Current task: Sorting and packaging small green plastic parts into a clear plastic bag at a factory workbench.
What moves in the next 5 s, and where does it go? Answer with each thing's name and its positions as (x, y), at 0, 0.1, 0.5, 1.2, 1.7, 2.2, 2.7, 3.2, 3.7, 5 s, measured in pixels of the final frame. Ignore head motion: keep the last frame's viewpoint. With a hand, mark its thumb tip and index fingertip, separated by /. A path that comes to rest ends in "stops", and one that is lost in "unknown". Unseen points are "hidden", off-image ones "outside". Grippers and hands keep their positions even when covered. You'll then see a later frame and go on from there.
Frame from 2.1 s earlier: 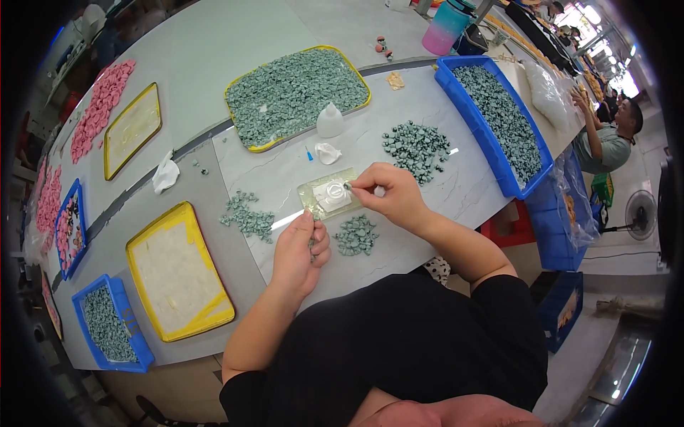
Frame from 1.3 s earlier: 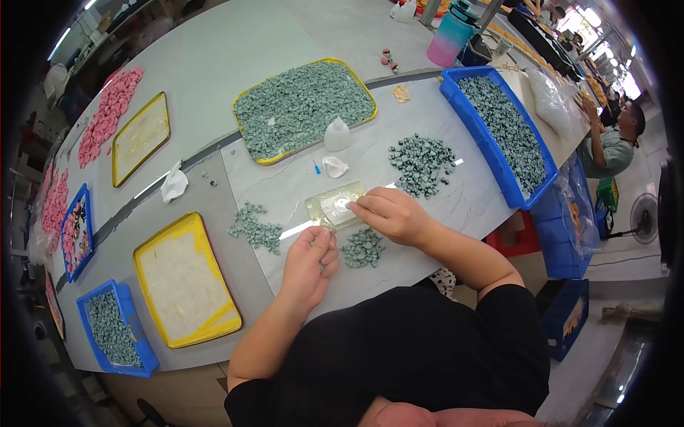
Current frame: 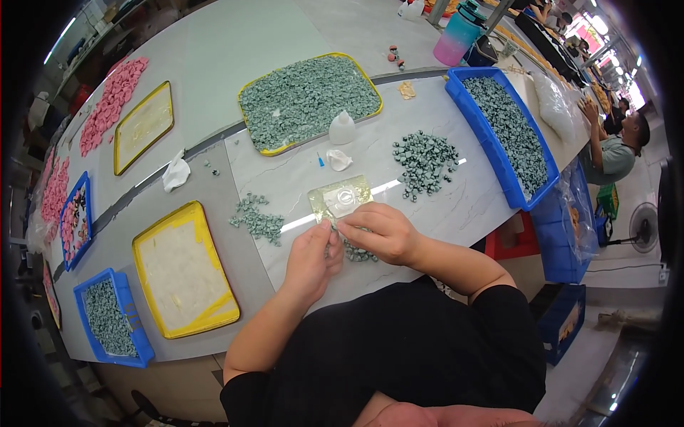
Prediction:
pile of dark green plastic caps: (425, 161) (425, 161) (425, 161) (425, 161) (425, 161) (425, 161) (425, 161) (433, 157) (438, 152) (438, 159)
small green plastic cap: (333, 222) (335, 227) (338, 231) (338, 226) (348, 238) (354, 236) hidden hidden hidden hidden
left hand: (324, 221)/(332, 241) (324, 223)/(332, 243) (329, 229)/(334, 242) (327, 220)/(335, 243) (337, 231)/(346, 255) (346, 230)/(349, 257) (365, 228)/(367, 237) (388, 235)/(384, 218) (402, 247)/(399, 229) (353, 273)/(346, 264)
right hand: (354, 238)/(344, 225) (354, 241)/(344, 228) (348, 238)/(346, 232) (351, 235)/(346, 225) (356, 245)/(358, 239) (372, 237)/(369, 229) (420, 216)/(409, 192) (478, 190)/(490, 152) (458, 203)/(466, 164) (447, 215)/(445, 176)

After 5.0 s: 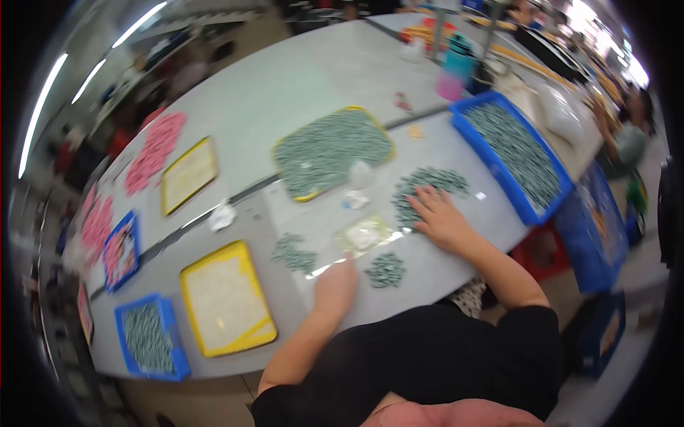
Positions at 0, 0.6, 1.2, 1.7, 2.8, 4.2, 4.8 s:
small green plastic cap: hidden hidden (329, 270) (346, 236) hidden hidden hidden
left hand: (350, 267)/(348, 262) (296, 291)/(303, 290) (320, 283)/(332, 284) (339, 243)/(347, 250) (322, 243)/(331, 241) (353, 237)/(358, 239) (348, 240)/(354, 245)
right hand: (418, 225)/(413, 197) (370, 265)/(361, 257) (338, 276)/(330, 267) (356, 244)/(351, 235) (382, 271)/(376, 237) (366, 242)/(358, 228) (360, 242)/(354, 231)

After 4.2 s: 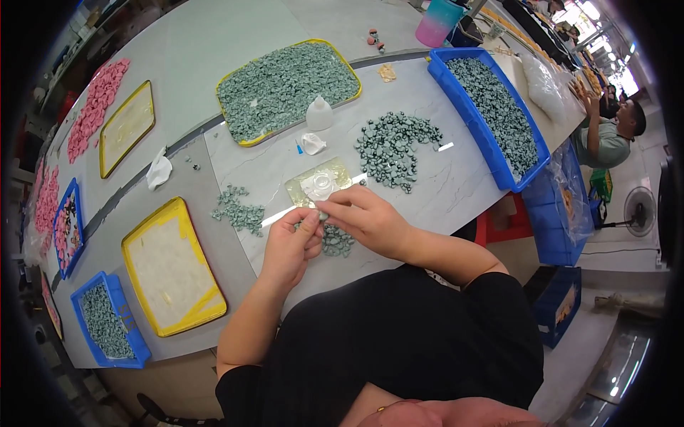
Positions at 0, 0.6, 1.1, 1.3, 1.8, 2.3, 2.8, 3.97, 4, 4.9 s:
small green plastic cap: (322, 216) (316, 217) (298, 236) (298, 252) (298, 218) (299, 188) (293, 189) (292, 172) (292, 171) (287, 180)
left hand: (312, 214)/(321, 215) (306, 218)/(316, 226) (290, 235)/(299, 243) (288, 245)/(296, 256) (290, 241)/(298, 246) (282, 227)/(290, 219) (273, 223)/(282, 213) (273, 198)/(276, 199) (273, 196)/(274, 198) (262, 194)/(272, 205)
right hand: (334, 221)/(322, 202) (326, 223)/(316, 207) (308, 245)/(297, 232) (305, 255)/(294, 245) (306, 251)/(295, 242) (321, 199)/(304, 188) (312, 200)/(299, 190) (310, 180)/(298, 170) (310, 179)/(297, 169) (294, 183)/(293, 182)

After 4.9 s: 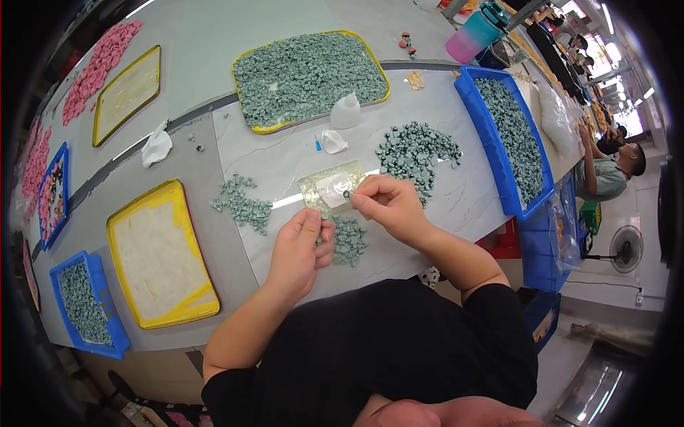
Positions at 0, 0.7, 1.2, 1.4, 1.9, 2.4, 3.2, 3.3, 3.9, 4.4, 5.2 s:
small green plastic cap: (347, 194) (343, 217) (338, 224) (336, 224) (336, 234) (344, 228) hidden hidden hidden hidden hidden
small green plastic cap: hidden hidden hidden hidden hidden hidden (409, 192) (409, 192) (413, 190) (395, 190) (364, 190)
left hand: (314, 208)/(325, 223) (326, 213)/(331, 230) (327, 217)/(329, 243) (328, 216)/(331, 243) (328, 229)/(327, 246) (334, 226)/(340, 245) (375, 235)/(372, 251) (370, 232)/(373, 246) (360, 222)/(368, 224) (352, 231)/(360, 234) (337, 223)/(349, 220)
right hand: (356, 200)/(355, 199) (355, 227)/(349, 216) (356, 240)/(350, 226) (356, 239)/(350, 226) (345, 240)/(342, 232) (352, 236)/(353, 228) (414, 186)/(410, 178) (416, 190)/(413, 183) (413, 198)/(412, 189) (372, 240)/(367, 228) (382, 205)/(373, 192)

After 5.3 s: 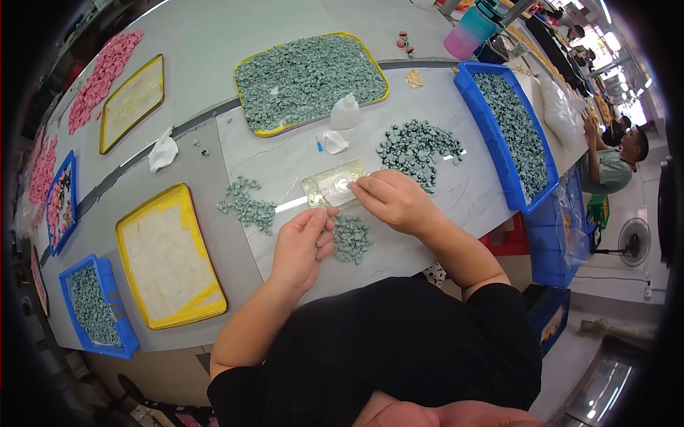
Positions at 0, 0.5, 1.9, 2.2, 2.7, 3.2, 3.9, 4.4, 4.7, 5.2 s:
small green plastic cap: (349, 185) (360, 189) (351, 221) (347, 227) (351, 228) (361, 227) hidden hidden hidden hidden
small green plastic cap: hidden hidden hidden hidden hidden hidden hidden hidden (395, 180) (361, 228)
left hand: (323, 213)/(336, 210) (324, 211)/(326, 204) (338, 217)/(341, 228) (339, 226)/(340, 236) (343, 228)/(344, 238) (353, 229)/(353, 239) (371, 233)/(365, 241) (348, 221)/(356, 224) (355, 236)/(363, 238) (351, 224)/(356, 226)
right hand: (370, 200)/(358, 187) (369, 194)/(365, 190) (372, 236)/(363, 223) (364, 242)/(360, 232) (364, 235)/(359, 223) (368, 235)/(368, 225) (413, 183)/(407, 176) (406, 181)/(403, 176) (400, 189)/(396, 174) (370, 231)/(369, 222)

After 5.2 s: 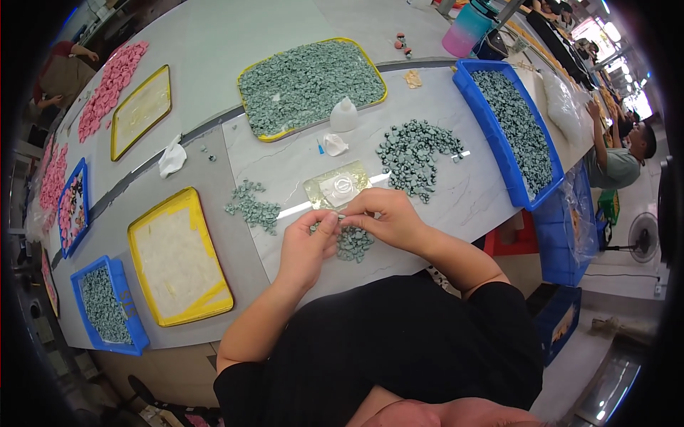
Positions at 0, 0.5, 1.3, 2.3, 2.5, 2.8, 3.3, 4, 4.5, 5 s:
small green plastic cap: (341, 219) (342, 216) (346, 185) (348, 195) (344, 200) (330, 211) (335, 215) (332, 220) (322, 230) (316, 242)
left hand: (331, 215)/(337, 218) (334, 217)/(338, 219) (326, 217)/(332, 211) (327, 215)/(329, 212) (323, 210)/(327, 210) (317, 216)/(321, 214) (322, 216)/(327, 217) (317, 212)/(326, 227) (314, 216)/(321, 234) (306, 230)/(306, 244)
right hand: (349, 222)/(347, 213) (350, 218)/(347, 216) (366, 200)/(352, 187) (356, 198)/(351, 198) (353, 207)/(350, 199) (342, 218)/(338, 208) (347, 219)/(341, 210) (346, 231)/(340, 219) (343, 244)/(332, 231) (328, 253)/(322, 244)

